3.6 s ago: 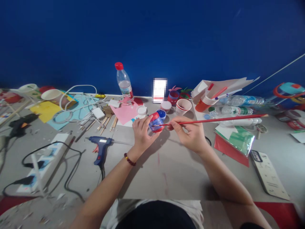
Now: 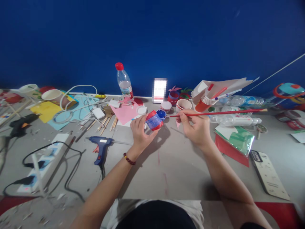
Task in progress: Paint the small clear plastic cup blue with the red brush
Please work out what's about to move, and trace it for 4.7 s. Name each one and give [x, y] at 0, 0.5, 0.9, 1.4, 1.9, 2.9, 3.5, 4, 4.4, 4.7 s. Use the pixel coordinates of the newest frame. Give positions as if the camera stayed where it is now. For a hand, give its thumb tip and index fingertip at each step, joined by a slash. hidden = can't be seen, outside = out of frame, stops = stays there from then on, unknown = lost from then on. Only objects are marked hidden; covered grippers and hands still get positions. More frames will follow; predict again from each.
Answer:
long red paintbrush: [213, 114] [209, 127] [220, 116] [212, 113] [212, 117] [214, 117] [213, 110] [204, 120] [213, 113] [199, 117]
right hand: [181, 116]/[177, 119] [171, 125]/[168, 129] [184, 115]/[179, 118] [178, 116]/[174, 121] [177, 118]/[173, 122] [177, 119]/[173, 123] [180, 112]/[177, 116] [172, 123]/[168, 128] [180, 116]/[176, 119] [171, 122]/[168, 127]

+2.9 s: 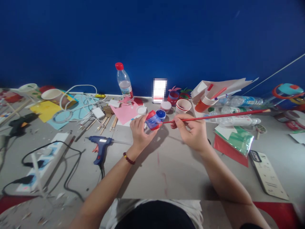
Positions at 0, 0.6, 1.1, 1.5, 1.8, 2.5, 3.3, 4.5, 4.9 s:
long red paintbrush: [213, 117] [212, 110] [203, 120] [212, 113] [198, 117] [195, 118] [195, 116] [207, 119] [194, 138]
right hand: [177, 119]/[172, 123] [179, 112]/[176, 116] [171, 123]/[167, 128] [179, 116]/[175, 119] [170, 122]/[167, 127] [168, 120]/[165, 124] [169, 118]/[166, 122] [174, 119]/[169, 121] [162, 133]/[156, 135]

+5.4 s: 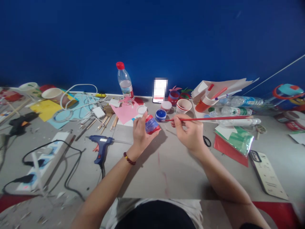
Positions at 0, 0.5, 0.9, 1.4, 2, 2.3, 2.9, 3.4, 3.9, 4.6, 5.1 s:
long red paintbrush: [208, 119] [198, 132] [203, 120] [200, 130] [211, 119] [200, 128] [200, 134] [203, 141] [200, 144] [202, 146] [199, 141]
right hand: [175, 120]/[171, 122] [166, 130]/[162, 134] [175, 120]/[170, 124] [169, 128]/[165, 130] [177, 119]/[172, 122] [171, 124]/[167, 126] [171, 126]/[167, 127] [170, 130]/[164, 131] [167, 132]/[162, 133] [167, 134]/[163, 135] [168, 130]/[165, 130]

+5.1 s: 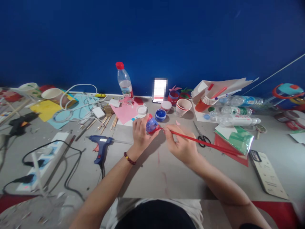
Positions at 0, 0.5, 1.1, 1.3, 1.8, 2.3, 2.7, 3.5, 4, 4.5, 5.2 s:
small plastic cup painted blue with red rims: [152, 125] [154, 126] [156, 122] [160, 121] [162, 120] [166, 123] [162, 122] [161, 122] stops
long red paintbrush: [198, 141] [201, 135] [222, 117] [210, 119] [192, 128] [191, 129] [210, 114] [211, 107] [221, 105] [216, 120] [215, 117]
left hand: [160, 128]/[149, 115] [161, 130]/[151, 117] [160, 129]/[145, 112] [162, 131]/[146, 112] [158, 131]/[152, 115] [165, 134]/[157, 115] [163, 130]/[156, 116] stops
right hand: [167, 130]/[164, 130] [170, 126]/[167, 127] [192, 110]/[185, 109] [187, 108]/[181, 107] [171, 130]/[176, 116] [174, 131]/[172, 115] [191, 109]/[183, 106] [184, 112]/[180, 117] [188, 109]/[186, 113] [178, 122]/[174, 126] [181, 117]/[177, 121]

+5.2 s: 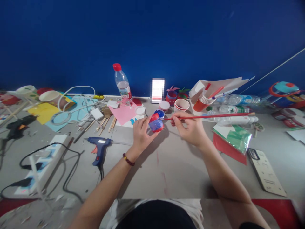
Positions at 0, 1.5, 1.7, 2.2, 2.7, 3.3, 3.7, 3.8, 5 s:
long red paintbrush: [208, 116] [213, 112] [213, 111] [207, 132] [213, 117] [211, 126] [218, 119] [215, 121] [216, 107]
right hand: [175, 118]/[172, 122] [179, 117]/[177, 123] [180, 115]/[177, 119] [169, 129]/[165, 132] [178, 118]/[175, 123] [172, 126]/[168, 130] [178, 120]/[176, 126] [176, 122]/[174, 129] [181, 112]/[180, 117]

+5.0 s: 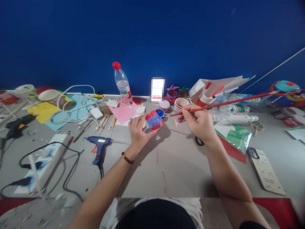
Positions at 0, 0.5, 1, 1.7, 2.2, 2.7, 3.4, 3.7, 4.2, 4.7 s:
long red paintbrush: [217, 105] [201, 109] [210, 106] [211, 102] [206, 106] [213, 103] [211, 104] [208, 104] [209, 103] [213, 101]
right hand: [182, 111]/[180, 115] [172, 117]/[171, 121] [179, 111]/[177, 115] [181, 109]/[181, 114] [175, 116]/[174, 121] [181, 110]/[181, 114] [179, 109]/[179, 114] [181, 109]/[179, 114] [182, 108]/[180, 113] [186, 106]/[185, 110]

